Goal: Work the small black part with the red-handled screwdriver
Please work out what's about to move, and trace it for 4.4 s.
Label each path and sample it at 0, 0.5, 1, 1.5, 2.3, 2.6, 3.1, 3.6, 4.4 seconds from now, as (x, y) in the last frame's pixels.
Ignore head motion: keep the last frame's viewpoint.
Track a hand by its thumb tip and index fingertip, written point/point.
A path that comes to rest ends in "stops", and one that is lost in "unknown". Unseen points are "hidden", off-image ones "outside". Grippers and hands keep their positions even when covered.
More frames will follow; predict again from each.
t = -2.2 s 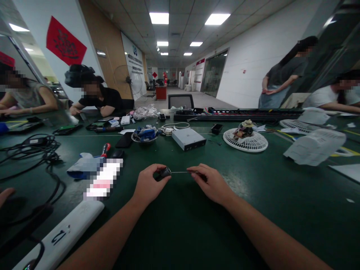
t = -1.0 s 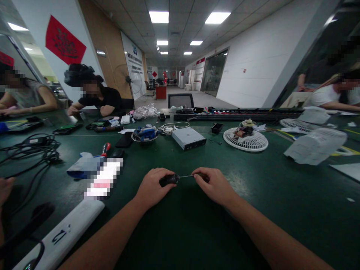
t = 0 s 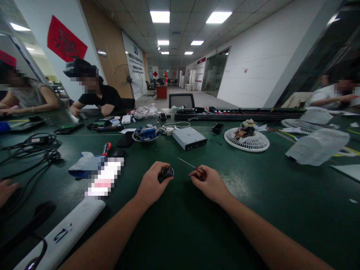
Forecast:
small black cylindrical part: (166, 173) (171, 182) (175, 187) (176, 190) (178, 188) (172, 175) (168, 175) (170, 178) (168, 172)
red-handled screwdriver: (194, 167) (195, 170) (190, 173) (189, 175) (188, 182) (192, 167) (191, 172) (193, 177) (192, 171)
small round metal cap: (188, 181) (184, 181) (183, 187) (184, 191) hidden hidden hidden (179, 181) hidden
left hand: (170, 177)/(170, 167) (174, 186)/(178, 179) (180, 192)/(184, 185) (181, 194)/(185, 189) (182, 193)/(190, 183) (174, 180)/(177, 170) (171, 179)/(174, 170) (172, 182)/(176, 173) (170, 175)/(173, 165)
right hand: (191, 178)/(193, 177) (185, 183)/(191, 179) (183, 187)/(188, 182) (183, 191)/(192, 185) (186, 186)/(192, 185) (195, 170)/(193, 176) (194, 175)/(188, 171) (194, 178)/(189, 178) (187, 185)/(193, 182)

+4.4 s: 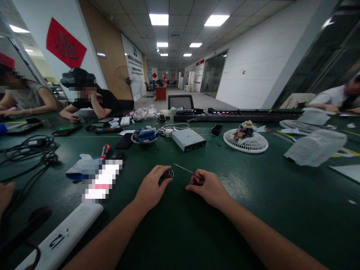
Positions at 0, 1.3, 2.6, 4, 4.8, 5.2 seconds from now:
small black cylindrical part: (167, 174) (164, 177) (169, 182) (173, 190) (175, 189) (162, 174)
red-handled screwdriver: (191, 173) (192, 172) (193, 179) (188, 186) (188, 176) (189, 174)
left hand: (169, 178)/(173, 167) (168, 181)/(168, 172) (172, 186)/(174, 176) (179, 196)/(180, 185) (179, 195)/(182, 186) (167, 178)/(165, 169)
right hand: (187, 187)/(193, 184) (197, 174)/(190, 171) (194, 179)/(190, 182) (185, 189)/(194, 193) (182, 188)/(189, 187) (192, 176)/(186, 172)

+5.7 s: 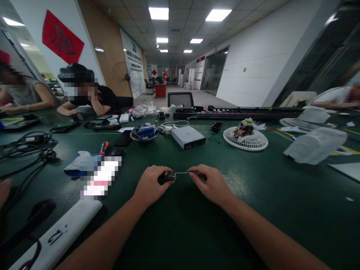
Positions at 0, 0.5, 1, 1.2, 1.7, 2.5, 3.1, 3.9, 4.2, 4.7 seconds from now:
small black cylindrical part: (167, 177) (168, 178) (168, 178) (168, 179) (158, 169) (171, 183) (172, 186) (174, 188) (173, 186) (161, 172)
red-handled screwdriver: (191, 173) (192, 177) (192, 176) (192, 178) (183, 176) (193, 168) (186, 174) (189, 172) (186, 172) (189, 171)
small round metal cap: hidden hidden (176, 178) (183, 190) (183, 187) (182, 182) (181, 186) (183, 189) hidden hidden
left hand: (171, 182)/(172, 172) (171, 183)/(173, 174) (172, 183)/(174, 175) (172, 183)/(174, 175) (164, 172)/(162, 164) (175, 188)/(177, 179) (177, 192)/(180, 184) (179, 196)/(182, 186) (179, 193)/(181, 182) (166, 176)/(166, 168)
right hand: (191, 174)/(187, 173) (191, 178)/(189, 180) (192, 177)/(190, 179) (191, 178)/(189, 181) (180, 195)/(186, 186) (184, 182)/(190, 179) (185, 186)/(187, 185) (183, 188)/(191, 185) (183, 184)/(188, 185) (192, 173)/(186, 169)

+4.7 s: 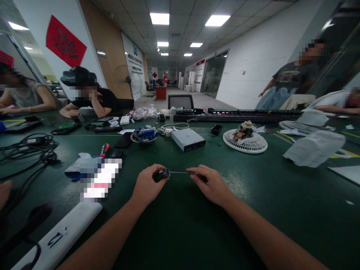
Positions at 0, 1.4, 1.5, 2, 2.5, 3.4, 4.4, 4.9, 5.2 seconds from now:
small black cylindrical part: (161, 175) (166, 179) (165, 178) (156, 169) (169, 183) (179, 185) (181, 197) (178, 192) (176, 190)
red-handled screwdriver: (189, 173) (191, 177) (190, 178) (178, 220) (194, 168) (191, 171) (196, 171) (202, 162) (203, 162)
small round metal cap: hidden (184, 218) (184, 218) (184, 218) (189, 184) hidden hidden hidden hidden
left hand: (166, 178)/(166, 170) (170, 183)/(172, 175) (168, 181)/(171, 173) (162, 171)/(159, 165) (172, 188)/(175, 176) (180, 190)/(184, 181) (184, 197)/(190, 199) unknown
right hand: (192, 176)/(185, 171) (190, 178)/(189, 181) (189, 178)/(191, 184) (191, 248)/(182, 225) (185, 183)/(187, 178) (183, 186)/(186, 178) (190, 180)/(189, 184) (199, 163)/(195, 172) (199, 163)/(195, 171)

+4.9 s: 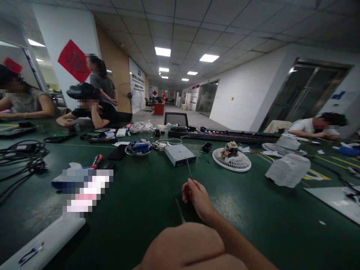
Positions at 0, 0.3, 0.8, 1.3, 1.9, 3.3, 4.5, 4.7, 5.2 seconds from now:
small black cylindrical part: (165, 206) (164, 204) (162, 201) (158, 196) (154, 190) (159, 195) (155, 190) stops
red-handled screwdriver: (191, 177) (191, 176) (190, 177) (189, 178) (180, 186) (179, 192) (172, 206) (172, 202) (177, 200)
small round metal cap: hidden hidden hidden hidden hidden hidden (169, 211) (171, 209) (173, 202)
right hand: (187, 178)/(184, 187) (187, 178)/(184, 186) (186, 178)/(182, 187) (187, 179)/(182, 190) (182, 187)/(179, 192) (180, 191)/(178, 193) (171, 214)/(175, 212) (171, 214)/(175, 208) (174, 204)/(172, 202)

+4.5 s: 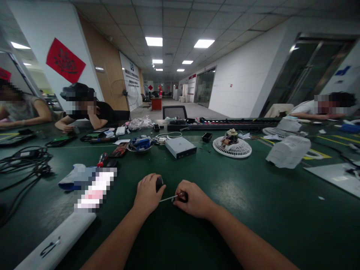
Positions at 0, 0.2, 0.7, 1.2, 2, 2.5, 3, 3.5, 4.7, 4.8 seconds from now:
small black cylindrical part: (159, 183) (159, 183) (159, 183) (166, 187) (171, 196) (172, 198) (173, 196) (161, 183) (163, 184) (162, 186)
red-handled screwdriver: (176, 197) (176, 192) (181, 190) (185, 181) (183, 183) (182, 191) (182, 187) (185, 175) (183, 182) (182, 184)
small round metal cap: (173, 200) (174, 198) (176, 192) (177, 186) hidden hidden hidden hidden hidden hidden
left hand: (162, 185)/(160, 177) (162, 186)/(161, 177) (161, 186)/(160, 179) (171, 191)/(171, 181) (178, 204)/(178, 191) (179, 207)/(180, 194) (179, 204)/(181, 191) (167, 185)/(165, 178) (168, 189)/(167, 181) (168, 189)/(167, 182)
right hand: (176, 203)/(179, 201) (176, 203)/(179, 197) (178, 194)/(176, 192) (179, 187)/(181, 185) (178, 195)/(190, 192) (179, 196)/(184, 196) (179, 195)/(188, 196) (187, 176)/(185, 182) (183, 183)/(180, 184) (183, 184)/(179, 186)

